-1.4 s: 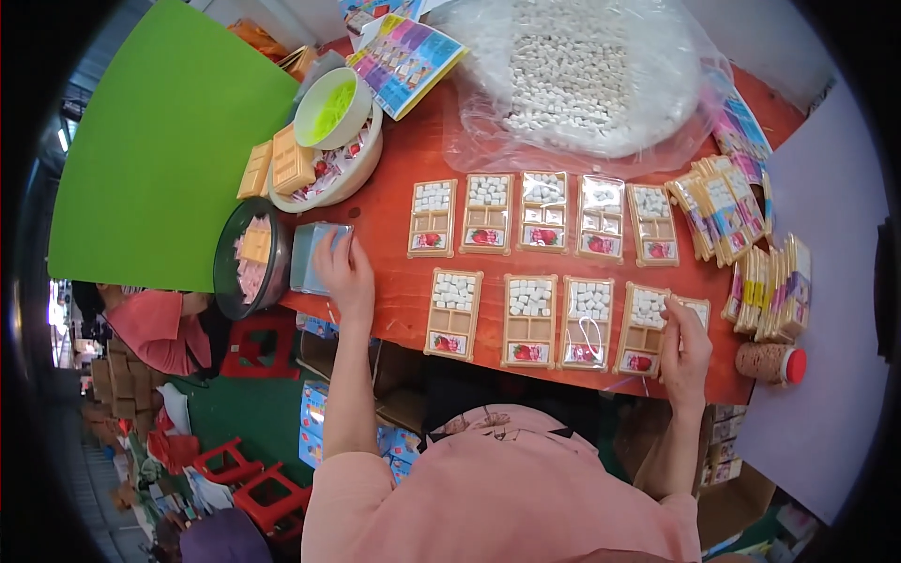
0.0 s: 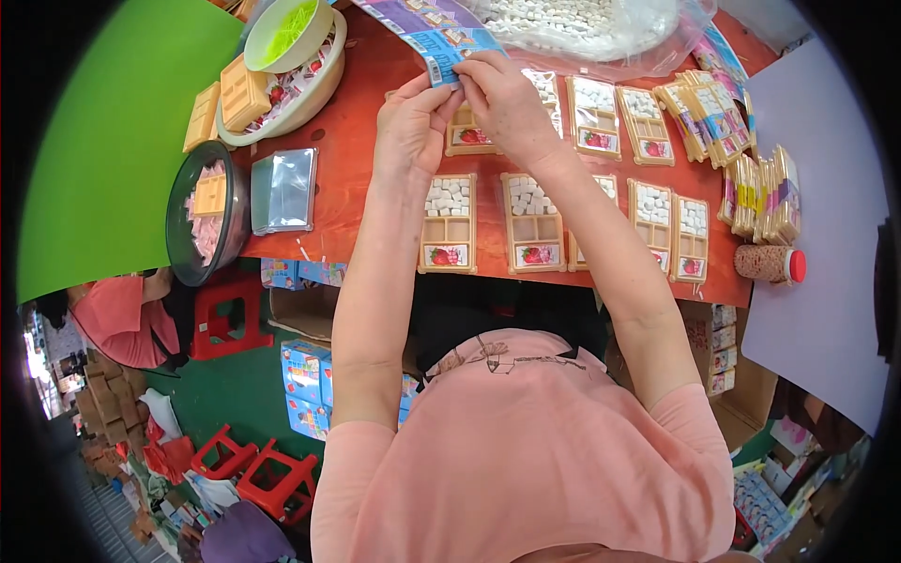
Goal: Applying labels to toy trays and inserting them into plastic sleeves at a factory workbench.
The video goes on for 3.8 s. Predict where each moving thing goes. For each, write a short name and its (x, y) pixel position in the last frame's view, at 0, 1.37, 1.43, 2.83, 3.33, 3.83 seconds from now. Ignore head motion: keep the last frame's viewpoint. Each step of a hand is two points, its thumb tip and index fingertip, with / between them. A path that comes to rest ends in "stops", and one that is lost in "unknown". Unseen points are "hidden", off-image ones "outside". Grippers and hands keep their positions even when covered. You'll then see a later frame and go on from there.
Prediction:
colorful label sheet: (429, 28) (421, 25) (419, 25) (412, 26) (371, 16) (302, 69)
blue label strip: (462, 56) (443, 44) (442, 44) (634, 3) (670, 49) (499, 154)
blue label strip: (448, 39) (430, 33) (428, 32) (420, 36) (417, 53) (346, 119)
purple label strip: (432, 24) (418, 19) (416, 19) (406, 14) (394, 41) (330, 100)
purple label strip: (418, 11) (407, 10) (406, 8) outside (380, 26) (312, 84)
left hand: (447, 82)/(448, 67) (439, 71)/(437, 65) (437, 69)/(435, 63) (390, 61)/(395, 64) (384, 80)/(342, 91) (429, 196)/(450, 187)
right hand: (466, 79)/(459, 67) (444, 72)/(437, 62) (440, 72)/(434, 63) (680, 15)/(672, 6) (692, 80)/(697, 72) (484, 227)/(470, 213)

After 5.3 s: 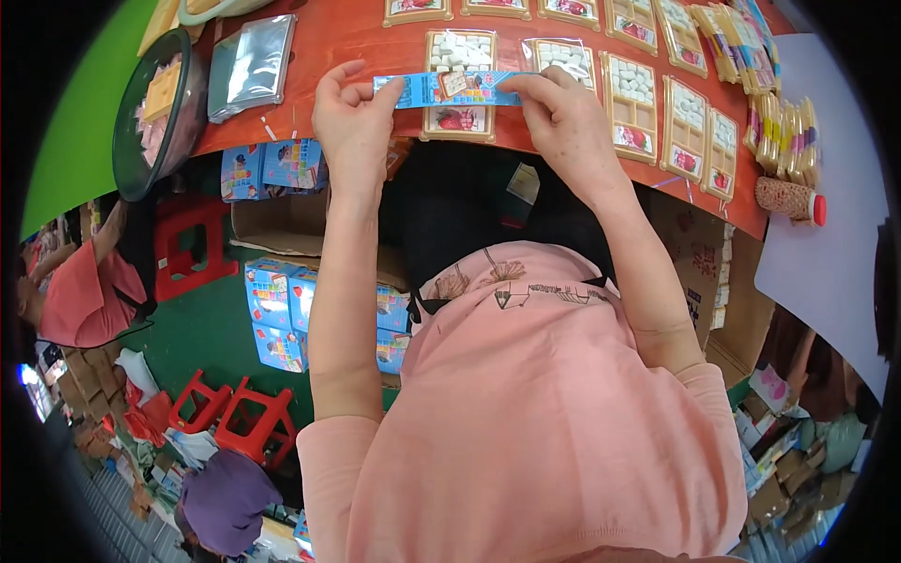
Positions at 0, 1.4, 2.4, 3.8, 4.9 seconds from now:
blue label strip: (453, 89) (431, 146) (553, 155) hidden hidden
beige candy toy tray: (459, 83) (423, 130) (550, 202) (734, 28) hidden
left hand: (400, 81)/(364, 66) (412, 156)/(421, 145) (541, 191)/(515, 138) outside outside
right hand: (526, 97)/(511, 88) (491, 132)/(488, 110) (572, 201)/(584, 163) (730, 35)/(741, 22) outside

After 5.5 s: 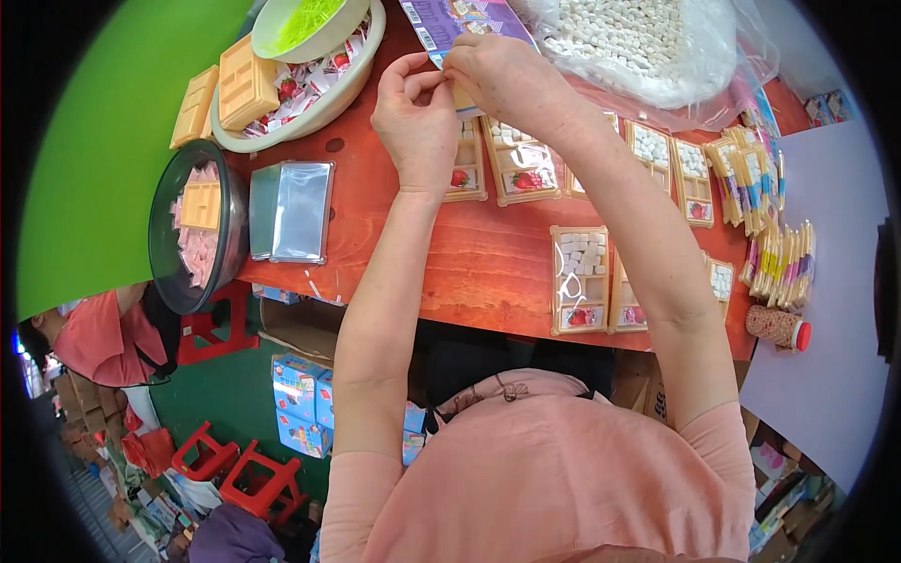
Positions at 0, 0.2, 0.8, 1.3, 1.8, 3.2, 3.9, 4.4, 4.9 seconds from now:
colorful label sheet: (462, 23) (459, 21) (456, 36) (478, 134) stops
blue label strip: (442, 59) (439, 62) (673, 28) (569, 234) (483, 297) (518, 285) (500, 346) (528, 362) (568, 379)
beige candy toy tray: (580, 279) (580, 279) (580, 279) (580, 279) (526, 286) (528, 290) (506, 342) (545, 350) (536, 393)
left hand: (447, 76)/(426, 62) (441, 73)/(419, 62) (409, 82)/(388, 84) (503, 251)/(520, 240) (424, 325)/(420, 319) (483, 289)/(478, 281) (493, 353)/(499, 331) (537, 375)/(533, 353) (510, 368)/(481, 346)
right hand: (457, 76)/(458, 69) (448, 76)/(454, 68) (712, 39)/(707, 33) (529, 293)/(534, 283) (529, 295)/(537, 266) (565, 278)/(541, 264) (551, 330)/(549, 309) (569, 351)/(553, 324) (550, 393)/(552, 375)

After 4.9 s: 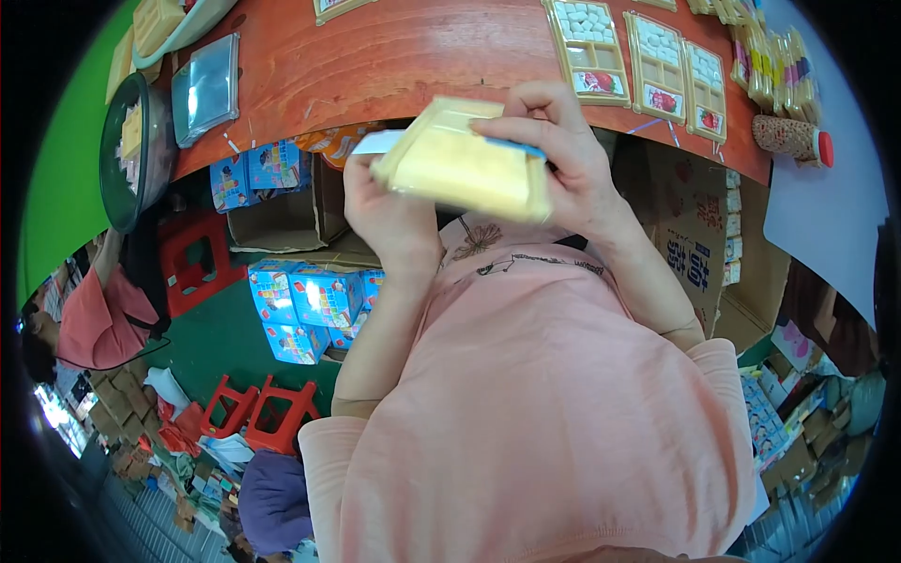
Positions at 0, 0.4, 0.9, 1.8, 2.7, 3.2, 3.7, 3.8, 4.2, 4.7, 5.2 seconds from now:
blue label strip: (514, 146) (508, 148) (558, 48) hidden hidden hidden hidden hidden hidden hidden hidden
purple label strip: hidden hidden outside outside outside outside outside outside hidden hidden (411, 37)
beige candy toy tray: (465, 159) (496, 188) outside hidden hidden hidden hidden hidden hidden hidden hidden
beige candy toy tray: (588, 51) (588, 51) (588, 51) (520, 52) (425, 70) stops
left hand: (434, 146)/(392, 128) (496, 185)/(484, 145) (541, 28)/outside (545, 114)/(552, 83) outside outside outside outside outside outside (331, 62)/(368, 54)
right hand: (493, 168)/(478, 128) (525, 170)/(520, 136) (550, 63)/outside (586, 31)/(588, 15) outside outside outside outside unknown

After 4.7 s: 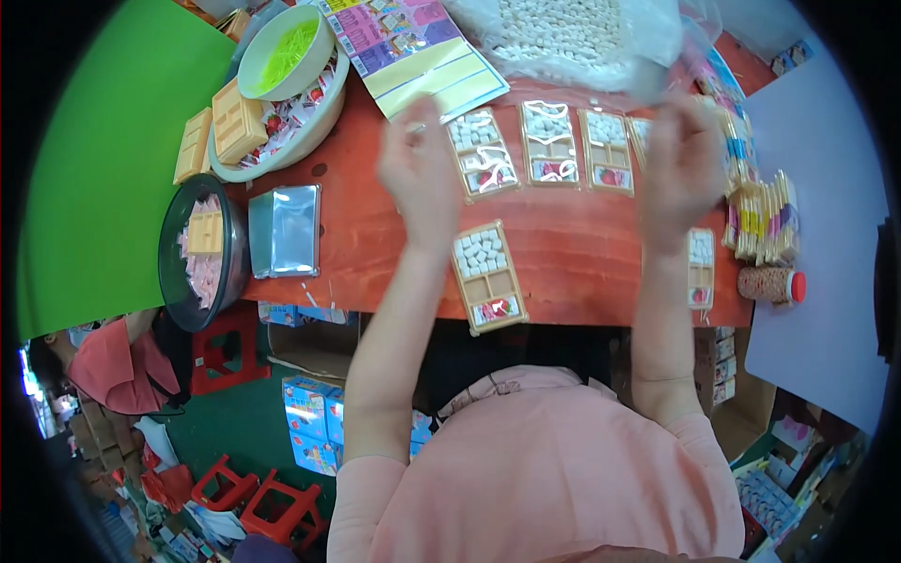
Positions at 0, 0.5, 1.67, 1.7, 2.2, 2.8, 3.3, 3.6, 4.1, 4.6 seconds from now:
purple label strip: (649, 80) (493, 283) (483, 282) (483, 284) (485, 329) (534, 354) (576, 372) (586, 373) (650, 238) hidden
beige candy toy tray: (489, 277) (489, 277) (485, 278) (485, 280) (477, 318) (555, 328) (562, 396) (577, 403) (642, 210) hidden
left hand: (430, 113)/(435, 108) (425, 281)/(453, 278) (443, 278)/(443, 283) (445, 280)/(441, 284) (474, 333)/(486, 327) (548, 359)/(539, 323) (532, 374)/(517, 355) (570, 388)/(573, 369) (615, 266)/(591, 222) (672, 306)/(683, 272)
right hand: (648, 114)/(655, 97) (567, 243)/(578, 203) (531, 272)/(510, 261) (531, 276)/(507, 265) (530, 310)/(520, 291) (582, 332)/(573, 304) (568, 394)/(585, 376) (587, 385)/(591, 357) (637, 236)/(658, 194) (730, 165)/(740, 147)

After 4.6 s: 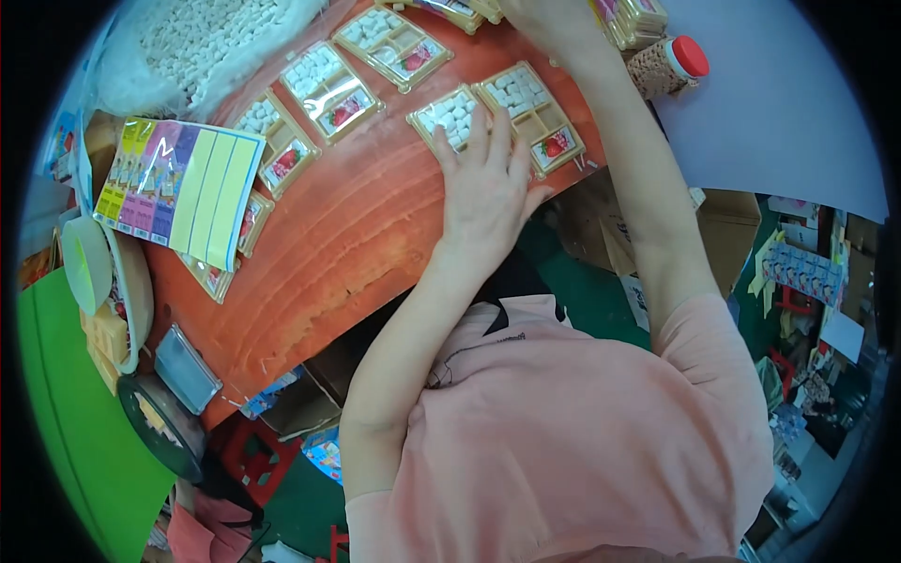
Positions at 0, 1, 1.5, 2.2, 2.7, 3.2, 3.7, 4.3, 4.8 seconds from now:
colorful label sheet: (177, 189) (177, 189) (181, 179) (178, 193) (179, 182) (180, 176) (184, 174) (189, 180) (202, 187)
purple label strip: (169, 184) (169, 184) (171, 189) (162, 197) (167, 190) (167, 186) (169, 185) (173, 128) (240, 64)
beige candy toy tray: (453, 127) (325, 276) stops
beige candy toy tray: (531, 118) (435, 168) (435, 154) stops
left hand: (529, 186)/(512, 141) (289, 278)/(258, 262) (178, 234)/(180, 232) (166, 239)/(167, 226) (167, 232)/(169, 221) (169, 229)/(172, 219) (171, 228)/(174, 219) (167, 242)/(167, 232) (147, 264)/(156, 253)
right hand: outside (401, 150)/(391, 109) (186, 248)/(184, 240) (159, 238)/(156, 234) (170, 230)/(162, 230) (164, 231)/(161, 227) (168, 229)/(167, 224) (160, 115)/(163, 113) (227, 107)/(214, 93)

